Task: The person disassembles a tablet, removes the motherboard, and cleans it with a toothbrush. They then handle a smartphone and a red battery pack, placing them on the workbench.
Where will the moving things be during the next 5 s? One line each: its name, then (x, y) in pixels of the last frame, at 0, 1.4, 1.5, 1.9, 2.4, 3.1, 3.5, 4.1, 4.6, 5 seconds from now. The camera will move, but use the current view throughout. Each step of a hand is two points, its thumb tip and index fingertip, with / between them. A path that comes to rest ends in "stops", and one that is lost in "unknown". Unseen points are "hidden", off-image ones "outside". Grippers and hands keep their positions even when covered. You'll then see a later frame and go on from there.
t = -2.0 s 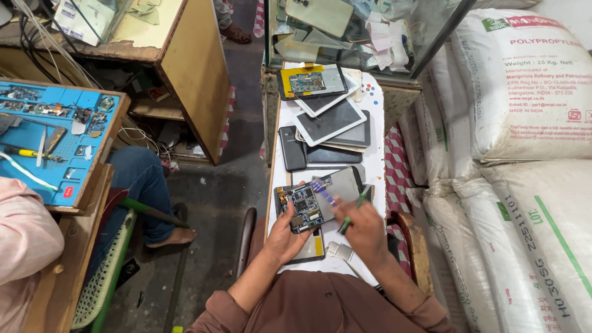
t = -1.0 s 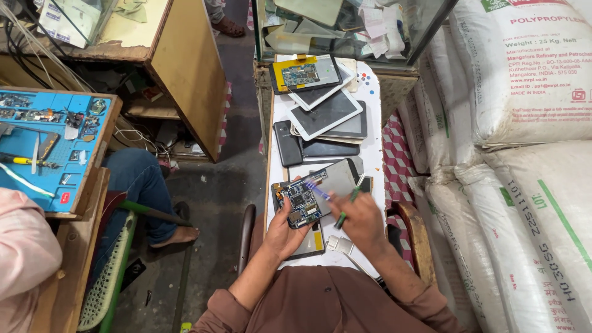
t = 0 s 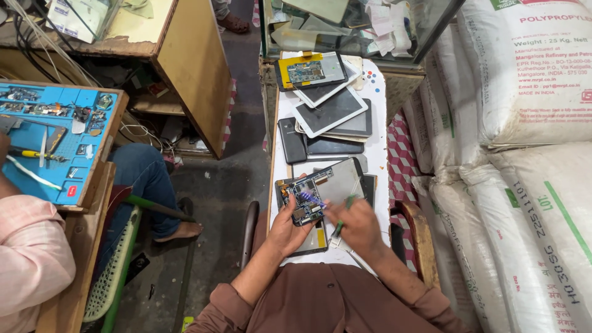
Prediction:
blue and pink toothbrush: (322, 204) (331, 188) (331, 186) (312, 201) (310, 203) (314, 195) (315, 203) (319, 197) (319, 215) (325, 208)
green and black screwdriver: (346, 210) (356, 194) (355, 195) (334, 203) (332, 206) (337, 197) (339, 203) (342, 200) (343, 214) (348, 212)
left hand: (289, 193)/(305, 176) (287, 191)/(302, 173) (286, 190)/(300, 172) (287, 191)/(305, 175) (286, 189)/(306, 174) (285, 186)/(308, 179) (291, 188)/(307, 183) (287, 186)/(310, 175) (290, 187)/(316, 177) (307, 189)/(316, 187)
right hand: (327, 212)/(329, 200) (330, 198)/(333, 191) (331, 195)/(334, 186) (316, 206)/(319, 199) (314, 210)/(315, 198) (316, 203)/(315, 191) (320, 212)/(318, 199) (321, 207)/(322, 196) (323, 223)/(322, 211) (326, 220)/(326, 209)

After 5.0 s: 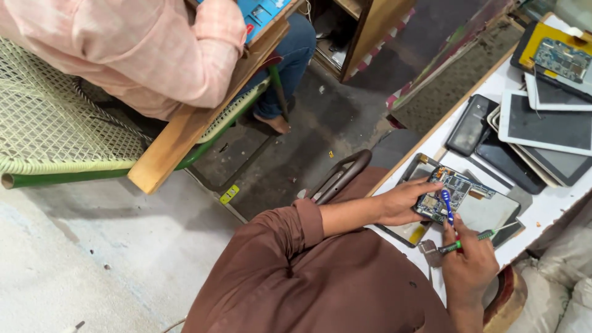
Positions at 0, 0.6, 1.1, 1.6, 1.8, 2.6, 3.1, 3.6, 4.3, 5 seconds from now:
opened tablet with exposed blue motherboard: (468, 203) (471, 199) (460, 179) (461, 182) (462, 184) (465, 194) (466, 198) (467, 197) (465, 200) (465, 201)
blue and pink toothbrush: (450, 216) (458, 222) (456, 221) (444, 224) (465, 224) (483, 206) (465, 208) (461, 206) (465, 209) (457, 208)
green and black screwdriver: (474, 240) (483, 248) (479, 246) (470, 247) (487, 248) (504, 232) (489, 232) (481, 232) (486, 236) (478, 234)
left hand: (438, 182)/(447, 187) (427, 174)/(447, 181) (410, 167)/(438, 173) (425, 177)/(440, 174) (425, 182)/(439, 173) (432, 183)/(447, 175) (433, 182)/(446, 185) (434, 181)/(450, 174) (437, 184)/(455, 177) (432, 182)/(448, 188)
right hand: (441, 226)/(452, 217) (443, 234)/(451, 227) (449, 231)/(461, 225) (447, 235)/(458, 231) (454, 230)/(464, 225) (472, 214)/(487, 208) (467, 215)/(481, 213) (463, 214)/(477, 210) (464, 218)/(476, 215) (457, 218)/(468, 219)

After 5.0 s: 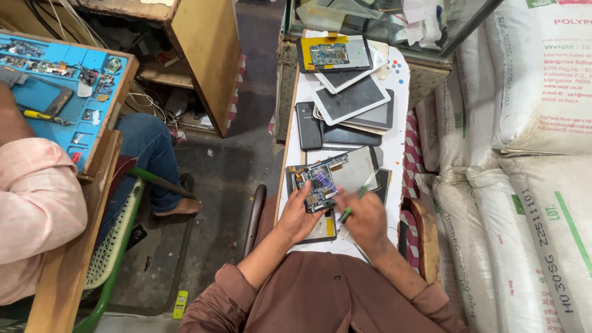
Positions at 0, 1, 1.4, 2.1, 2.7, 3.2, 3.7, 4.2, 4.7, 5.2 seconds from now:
opened tablet with exposed blue motherboard: (338, 179) (337, 177) (343, 173) (352, 177) (358, 176) (353, 174) (350, 176) (344, 181) stops
blue and pink toothbrush: (333, 189) (345, 182) (335, 188) (341, 203) (343, 198) (357, 184) (350, 190) (333, 197) (385, 167) (343, 192)
green and black screwdriver: (358, 197) (368, 188) (358, 195) (366, 207) (368, 200) (381, 195) (374, 194) (358, 203) (414, 173) (366, 197)
left hand: (306, 182)/(322, 177) (307, 181)/(324, 171) (310, 177)/(326, 176) (322, 181)/(335, 171) (327, 180)/(338, 176) (323, 181)/(336, 173) (319, 181)/(333, 171) (312, 184)/(328, 178) (312, 182)/(326, 169) (311, 181)/(331, 176)
right hand: (339, 196)/(344, 191) (343, 193)/(349, 188) (343, 203)/(342, 193) (346, 212)/(347, 200) (349, 203)/(352, 192) (359, 194)/(361, 184) (350, 199)/(354, 191) (338, 207)/(340, 197) (384, 179)/(391, 163) (347, 202)/(348, 189)

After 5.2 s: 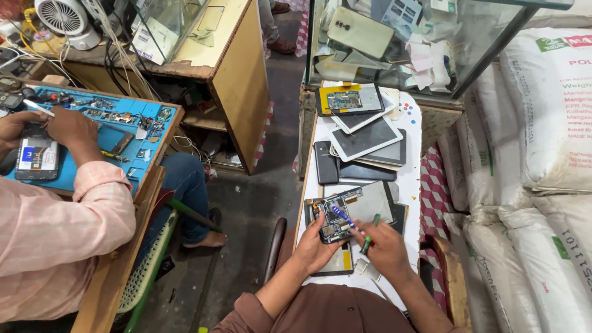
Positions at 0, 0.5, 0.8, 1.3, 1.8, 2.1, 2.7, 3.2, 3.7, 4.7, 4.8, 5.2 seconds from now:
blue and pink toothbrush: (351, 222) (343, 227) (345, 226) (358, 214) (350, 222) (352, 216) (351, 215) (344, 223) (339, 225) (357, 208) (346, 215) (356, 213)
green and black screwdriver: (373, 228) (368, 234) (368, 232) (382, 221) (372, 227) (375, 222) (375, 222) (368, 227) (360, 229) (380, 214) (368, 223) (379, 221)
right hand: (354, 232)/(356, 219) (351, 235)/(351, 222) (351, 233)/(353, 222) (357, 227)/(358, 214) (349, 234)/(352, 220) (349, 230)/(350, 215) (349, 229)/(351, 216) (346, 232)/(348, 218) (343, 232)/(344, 218) (351, 219)/(356, 218) (351, 223)/(353, 213) (360, 222)/(363, 211)

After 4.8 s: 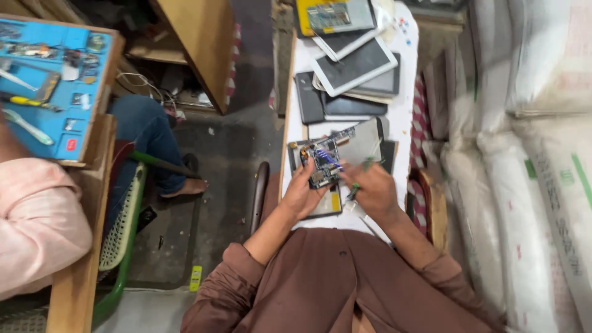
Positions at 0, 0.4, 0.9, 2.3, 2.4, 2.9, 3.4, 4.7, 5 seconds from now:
opened tablet with exposed blue motherboard: (344, 152) (347, 150) (343, 152) (364, 178) (364, 177) (367, 171) (370, 166) stops
blue and pink toothbrush: (339, 164) (349, 162) (384, 146) (398, 173) (397, 174) (398, 169) (393, 171) (387, 148) (385, 145)
green and black screwdriver: (363, 172) (375, 169) (409, 158) (407, 185) (406, 186) (405, 184) (409, 173) (409, 150) (412, 141)
left hand: (310, 157)/(326, 145) (307, 156)/(326, 142) (307, 157)/(324, 143) (349, 145)/(350, 141) (358, 140)/(359, 137) (351, 138)/(349, 128) (353, 137)/(352, 126) (339, 127)/(343, 107) (339, 121)/(343, 110)
right hand: (343, 172)/(346, 162) (354, 171)/(358, 159) (379, 155)/(387, 144) (388, 183)/(389, 170) (386, 184)/(386, 176) (384, 178)/(388, 172) (383, 176)/(393, 168) (387, 153)/(390, 140) (391, 145)/(393, 133)

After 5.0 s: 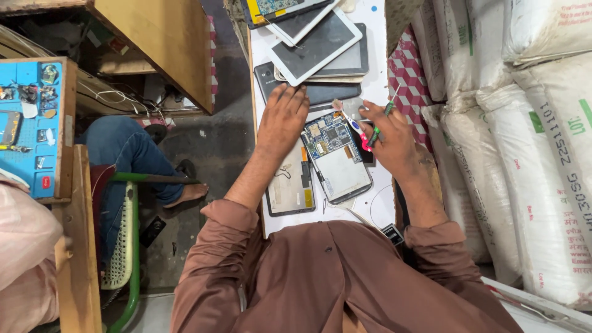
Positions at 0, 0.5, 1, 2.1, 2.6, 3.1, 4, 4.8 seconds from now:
green and black screwdriver: (384, 117) (373, 132) (391, 124) (361, 163) (364, 168) (356, 162) (351, 165) (346, 163)
blue smartphone: (329, 93) (333, 90) (326, 95) (312, 136) (311, 126) (314, 127) (312, 131) (309, 121)
left hand: (303, 108)/(305, 96) (304, 111)/(310, 97) (308, 95)/(302, 87) (328, 164)/(285, 91) (328, 149)/(286, 93) (328, 144)/(296, 97) (327, 150)/(297, 102) (326, 154)/(289, 99)
right hand: (362, 125)/(362, 112) (355, 136)/(354, 124) (362, 129)/(367, 112) (344, 158)/(335, 146) (342, 167)/(338, 146) (334, 169)/(331, 143) (331, 177)/(325, 149) (330, 169)/(325, 140)

